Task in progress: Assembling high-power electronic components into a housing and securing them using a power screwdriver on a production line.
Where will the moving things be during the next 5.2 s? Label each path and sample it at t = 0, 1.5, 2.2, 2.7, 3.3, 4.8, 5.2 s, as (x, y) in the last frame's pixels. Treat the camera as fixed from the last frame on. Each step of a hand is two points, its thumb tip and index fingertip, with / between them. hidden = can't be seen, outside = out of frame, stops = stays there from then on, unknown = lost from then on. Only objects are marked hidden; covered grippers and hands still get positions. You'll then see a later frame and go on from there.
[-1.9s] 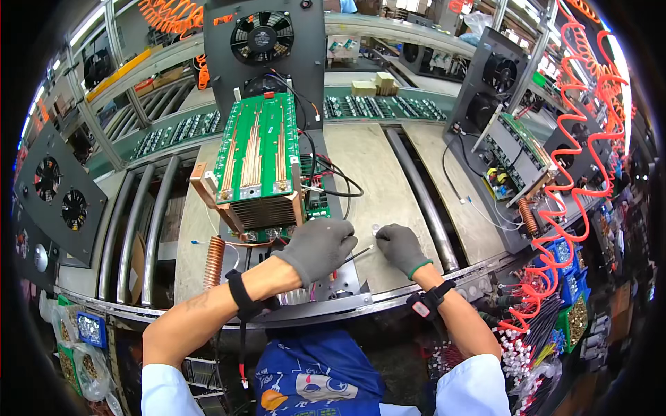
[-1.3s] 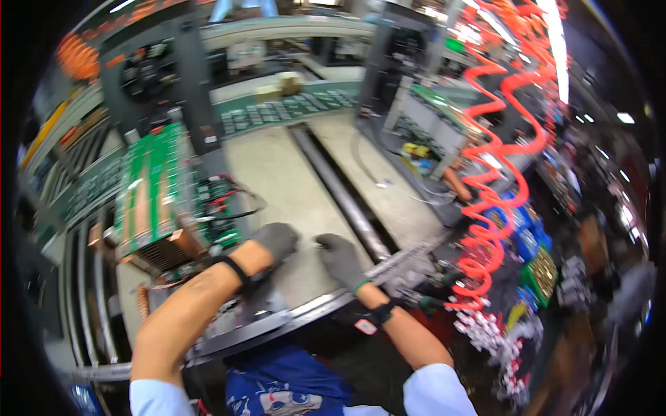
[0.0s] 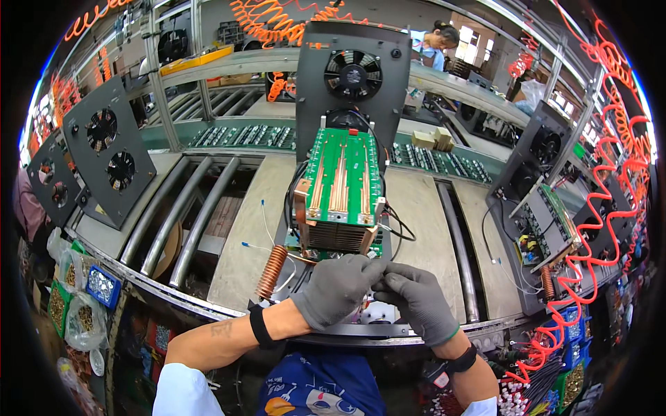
left hand: (369, 281)/(388, 263) (359, 225)/(366, 223) (363, 228)/(371, 227) (365, 228)/(373, 228) (363, 229)/(368, 227) (379, 230)/(369, 250) (384, 231)/(371, 248)
right hand: (391, 276)/(375, 267) (378, 226)/(369, 212) (369, 216)/(371, 215) (370, 217)/(378, 216) (366, 221)/(384, 220) (493, 361)/(492, 359) (491, 356)/(498, 347)

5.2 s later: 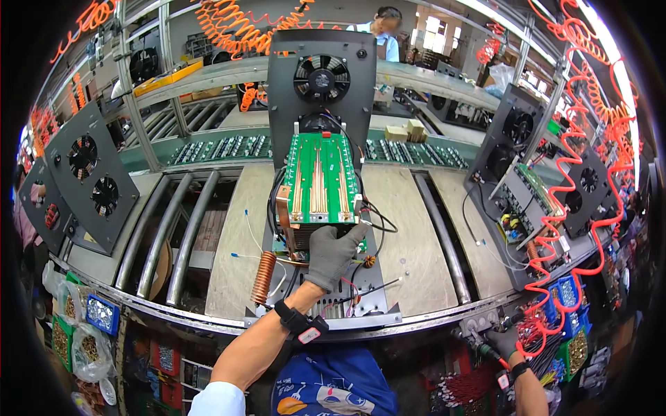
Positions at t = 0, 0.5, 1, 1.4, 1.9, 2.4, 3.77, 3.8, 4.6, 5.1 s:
pneumatic power screwdriver: (482, 346) (593, 213) (462, 50) (402, 46) (363, 51) (366, 52) (366, 61) (365, 63) (343, 50) (306, 51)
left hand: (365, 227)/(355, 244) (362, 226)/(353, 245) (363, 227)/(356, 243) (363, 226)/(355, 246) (362, 226)/(358, 244) (361, 227)/(357, 245) (359, 229)/(353, 241) (359, 229)/(353, 241) (278, 226)/(303, 225) (280, 223)/(299, 219)
right hand: (489, 334)/(494, 325) (571, 218)/(573, 206) (438, 17)/(421, 18) (371, 4)/(364, 2) (336, 15)/(339, 21) (337, 8)/(336, 20) (342, 20)/(341, 22) (340, 22)/(339, 22) outside (286, 1)/(282, 29)

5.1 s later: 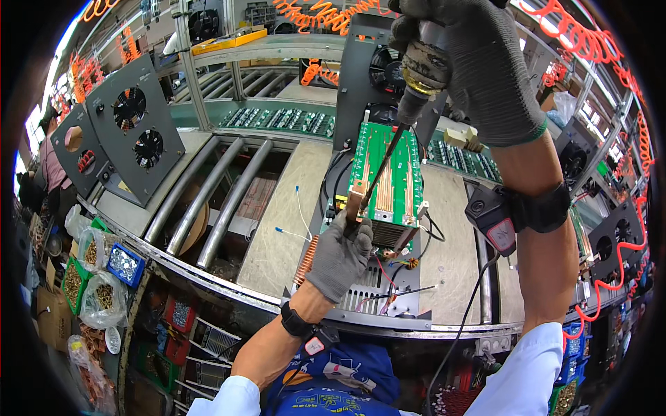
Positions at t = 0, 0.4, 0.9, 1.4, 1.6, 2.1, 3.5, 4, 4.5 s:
pneumatic power screwdriver: (430, 57) (429, 56) (417, 59) (405, 72) (403, 72) (401, 76) (395, 71) (399, 73) (465, 71)
left hand: (338, 210)/(358, 210) (338, 213)/(358, 207) (340, 224)/(360, 231) (351, 231)/(342, 222) (350, 224)/(343, 220) (349, 221)/(344, 223) (353, 225)/(347, 213) (349, 225)/(346, 212) (364, 265)/(355, 250)
right hand: outside/(406, 25) outside/(407, 14) outside/(396, 10) outside/(383, 2) outside outside/(384, 2) outside outside/(369, 3) (471, 2)/(459, 9)

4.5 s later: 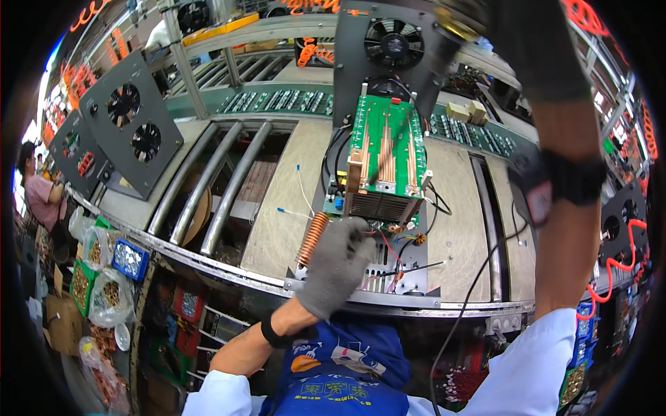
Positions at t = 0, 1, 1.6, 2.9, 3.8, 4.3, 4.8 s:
pneumatic power screwdriver: (458, 23) (449, 133) (442, 134) (417, 114) (395, 131) (392, 145) (395, 143)
black sleeved cable with red ends and white connectors: (326, 266) (326, 266) (326, 266) hidden (336, 293) (337, 297) (340, 306)
left hand: (368, 241)/(359, 225) (383, 230)/(383, 229) (386, 232)/(390, 234) (352, 251)/(351, 237) (352, 240)/(360, 233) stops
right hand: outside (426, 116)/(422, 91) (427, 120)/(423, 89) (386, 111)/(381, 91) (379, 107)/(369, 105) (377, 117)/(375, 104) (373, 114)/(379, 92)

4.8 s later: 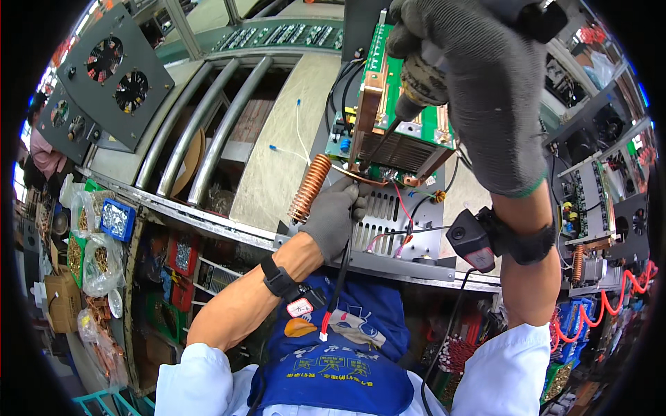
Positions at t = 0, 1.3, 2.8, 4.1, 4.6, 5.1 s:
pneumatic power screwdriver: (437, 64) (509, 317) hidden hidden hidden hidden
black sleeved cable with red ends and white connectors: (339, 281) (343, 266) (348, 248) (419, 199) (436, 200) (452, 199)
left hand: (354, 188)/(367, 181) (352, 201)/(359, 182) (347, 184)/(347, 185) (346, 190)/(332, 171) (345, 188)/(332, 178) (353, 186)/(340, 177)
right hand: (406, 19)/outside (517, 306)/(520, 304) (363, 202)/(363, 183) (427, 217)/(433, 221) (444, 207)/(453, 204) (451, 194)/(459, 190)

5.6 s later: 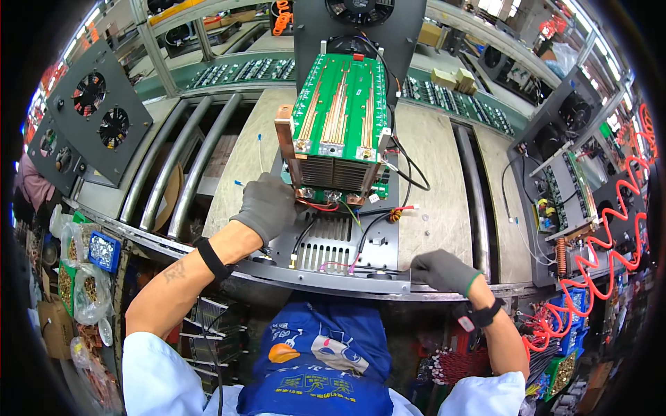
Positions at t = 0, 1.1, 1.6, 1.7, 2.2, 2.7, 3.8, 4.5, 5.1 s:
gray housing with fan panel and green circuit board assembly: (339, 118) (309, 114) stops
black wire with small toroidal coil: (395, 215) (356, 225) (343, 234) (342, 235) (342, 237) (342, 234) (378, 213) stops
left hand: (296, 207)/(280, 198) (330, 293)/(326, 263) (333, 290)/(321, 264) (333, 291)/(322, 259) (333, 293)/(326, 241) (318, 240)/(319, 216) (303, 225)/(302, 223) (315, 236)/(326, 218) (318, 272)/(324, 255)
right hand: (413, 272)/(415, 270) (349, 214)/(353, 218) (350, 229)/(353, 224) (351, 229)/(352, 225) (349, 224)/(350, 220) (340, 227)/(329, 215) (412, 255)/(411, 246) (511, 357)/(520, 349) outside

